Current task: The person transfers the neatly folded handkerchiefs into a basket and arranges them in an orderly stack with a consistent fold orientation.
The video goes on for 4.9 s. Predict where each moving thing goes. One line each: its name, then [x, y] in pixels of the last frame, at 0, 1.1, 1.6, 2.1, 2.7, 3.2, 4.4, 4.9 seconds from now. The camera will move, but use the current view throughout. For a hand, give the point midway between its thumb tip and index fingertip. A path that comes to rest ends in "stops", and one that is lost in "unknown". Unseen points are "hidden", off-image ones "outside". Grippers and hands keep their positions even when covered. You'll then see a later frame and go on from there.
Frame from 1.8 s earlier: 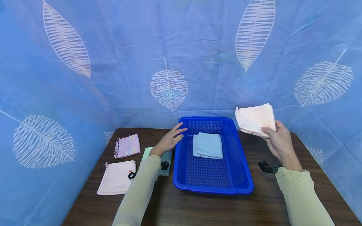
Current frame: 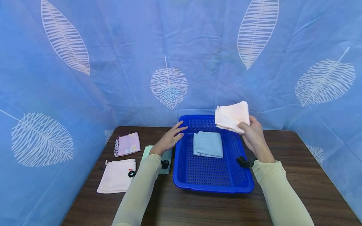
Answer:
folded pale pink handkerchief: [232, 117] [219, 116] [215, 118] [212, 121] [211, 124] [209, 128] [206, 136] [206, 136]
right hand: [245, 119] [232, 118] [227, 120] [224, 123] [224, 126] [221, 129] [218, 136] [217, 136]

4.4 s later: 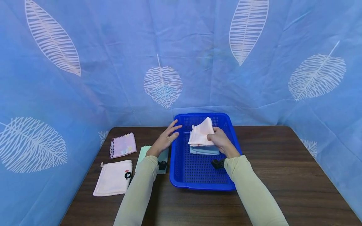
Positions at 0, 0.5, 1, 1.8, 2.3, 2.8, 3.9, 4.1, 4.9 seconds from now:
left hand: [185, 129] [185, 129] [185, 129] [185, 129] [185, 129] [184, 130] [182, 123] [179, 121] [171, 118]
right hand: [213, 133] [213, 134] [211, 135] [218, 131] [217, 132] [216, 137] [212, 131] [211, 128] [219, 121]

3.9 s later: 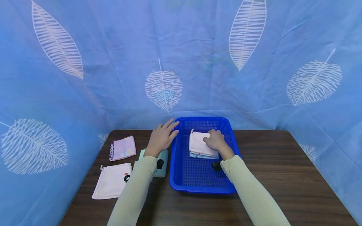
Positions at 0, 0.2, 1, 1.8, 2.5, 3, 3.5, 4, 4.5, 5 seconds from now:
left hand: [182, 126] [180, 124] [172, 121] [163, 129] [160, 137] [158, 145] [154, 150] [151, 159] [152, 159] [154, 161]
right hand: [211, 135] [211, 131] [218, 124] [230, 138] [234, 141] stops

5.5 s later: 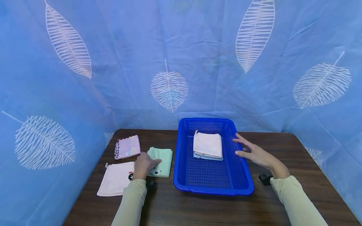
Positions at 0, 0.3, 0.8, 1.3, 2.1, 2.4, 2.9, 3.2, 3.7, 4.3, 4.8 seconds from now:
mint green handkerchief with embroidered face: [158, 162] [159, 162] [159, 162] [158, 161] [153, 152] [153, 148] [155, 142] [157, 138] [166, 133] [181, 130] [193, 130]
left hand: [157, 160] [157, 161] [158, 161] [155, 156] [151, 147] [151, 143] [152, 138] [155, 134] [163, 128] [178, 125] [190, 125]

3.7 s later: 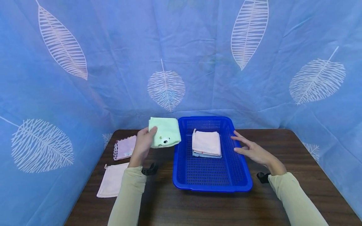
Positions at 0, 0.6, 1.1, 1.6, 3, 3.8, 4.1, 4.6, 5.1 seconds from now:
mint green handkerchief with embroidered face: [164, 132] [179, 129] [191, 129] [198, 126] [208, 131] [207, 136] [208, 137] stops
left hand: [162, 128] [176, 125] [188, 124] [195, 121] [203, 126] [201, 130] [203, 130] [204, 132] [201, 132]

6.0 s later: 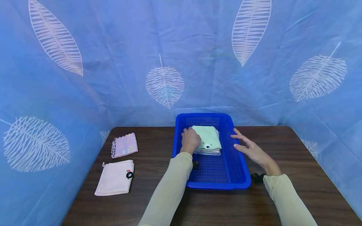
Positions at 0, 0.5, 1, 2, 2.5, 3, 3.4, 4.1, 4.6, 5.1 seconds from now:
left hand: [198, 131] [206, 125] [210, 120] unknown

